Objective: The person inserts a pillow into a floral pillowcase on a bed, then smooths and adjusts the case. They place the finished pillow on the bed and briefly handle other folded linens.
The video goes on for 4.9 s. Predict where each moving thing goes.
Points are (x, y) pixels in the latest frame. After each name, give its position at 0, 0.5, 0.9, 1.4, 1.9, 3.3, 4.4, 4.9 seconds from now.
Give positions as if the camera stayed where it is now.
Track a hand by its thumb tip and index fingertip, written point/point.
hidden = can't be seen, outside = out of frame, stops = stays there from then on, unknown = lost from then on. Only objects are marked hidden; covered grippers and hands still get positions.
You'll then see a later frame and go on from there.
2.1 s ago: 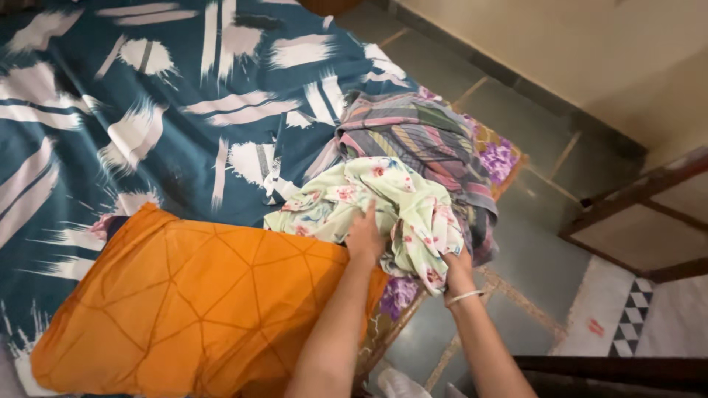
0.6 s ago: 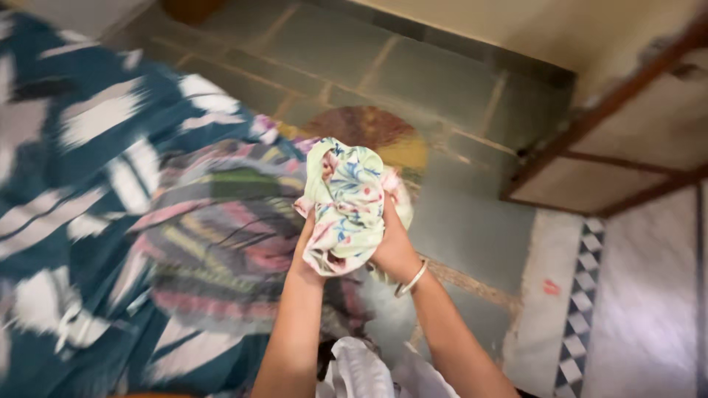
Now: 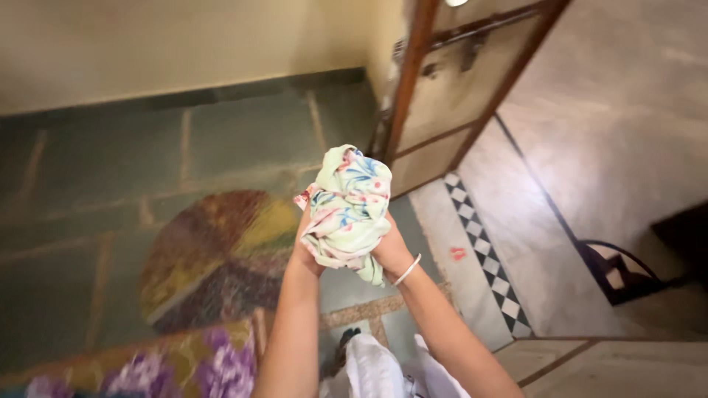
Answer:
light green floral pillowcase: (346, 210) (472, 152) (574, 118) outside outside outside outside hidden
left hand: (318, 201)/(338, 194) (438, 141)/(460, 158) (570, 120)/(561, 110) (688, 143)/(685, 139) outside outside outside (644, 127)/(682, 156)
right hand: (346, 231)/(353, 194) (491, 147)/(489, 134) (571, 139)/(592, 124) (702, 154)/outside outside outside outside (665, 116)/(645, 82)

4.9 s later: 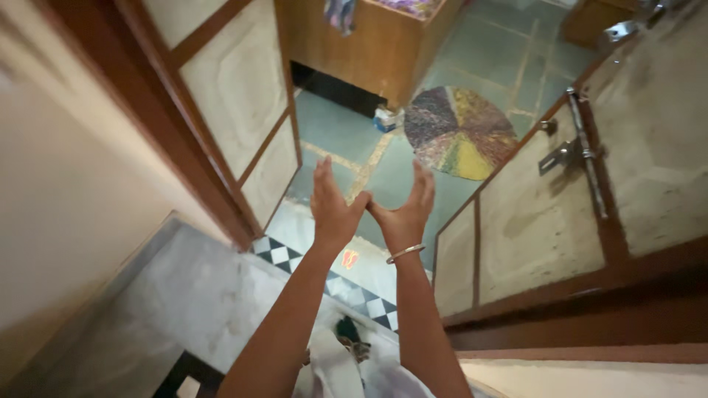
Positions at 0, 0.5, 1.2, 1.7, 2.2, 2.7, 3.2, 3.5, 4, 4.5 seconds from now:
left hand: (367, 196)/(325, 160) (402, 128)/(369, 104) (393, 19)/outside outside outside outside outside outside outside outside
right hand: (364, 197)/(416, 160) (404, 139)/(436, 113) (396, 21)/outside outside outside outside outside outside outside outside

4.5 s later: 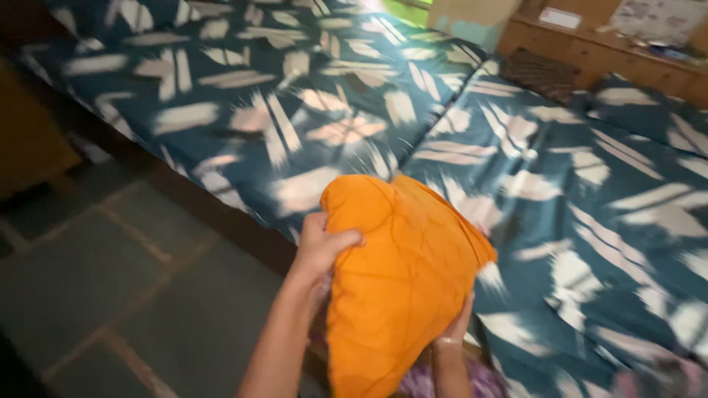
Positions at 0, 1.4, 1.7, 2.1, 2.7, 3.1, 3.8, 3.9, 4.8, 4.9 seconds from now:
orange pillow: (398, 271) (298, 160) (312, 159) stops
grey and pink striped blanket: (653, 378) (653, 378) (653, 378) (653, 378) (653, 378) (653, 378) outside outside (489, 186) (449, 165)
teal patterned bedsheet: (586, 210) (586, 210) (457, 196) (448, 207) (483, 212) stops
left hand: (358, 237)/(363, 224) (291, 174)/(289, 165) (323, 264)/(349, 247) (334, 281)/(341, 281) (450, 347)/(446, 350) outside/(579, 387) outside outside (443, 175)/(460, 175) (411, 159)/(417, 152)
right hand: (472, 292)/(455, 272) (354, 204)/(359, 199) (366, 276)/(378, 253) (341, 302)/(348, 305) (428, 354)/(457, 343) outside outside outside (587, 216)/(563, 204) (535, 164)/(521, 157)

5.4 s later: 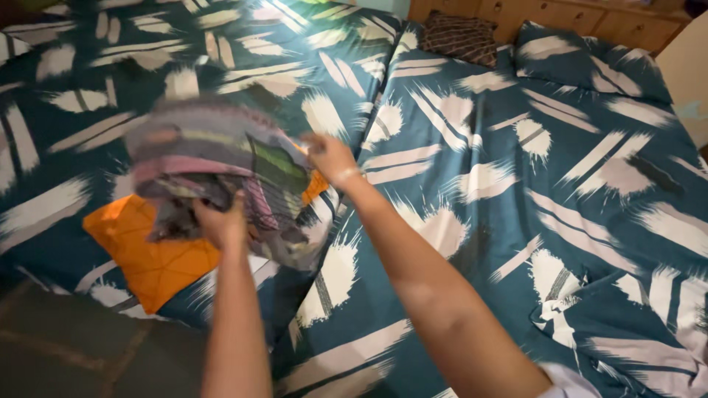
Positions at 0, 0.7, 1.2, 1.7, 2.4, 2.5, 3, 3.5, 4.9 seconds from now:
grey and pink striped blanket: (227, 177) (266, 201) hidden hidden hidden hidden hidden hidden hidden
teal patterned pillowcase: (631, 332) (631, 332) (631, 332) (618, 333) outside outside outside outside outside
left hand: (243, 192)/(210, 191) (483, 299)/(456, 278) (577, 377)/(547, 354) (566, 334)/(558, 337) outside outside outside outside (677, 144)/(667, 151)
right hand: (310, 156)/(303, 137) (483, 307)/(510, 295) (575, 388)/(578, 389) outside outside outside outside outside outside

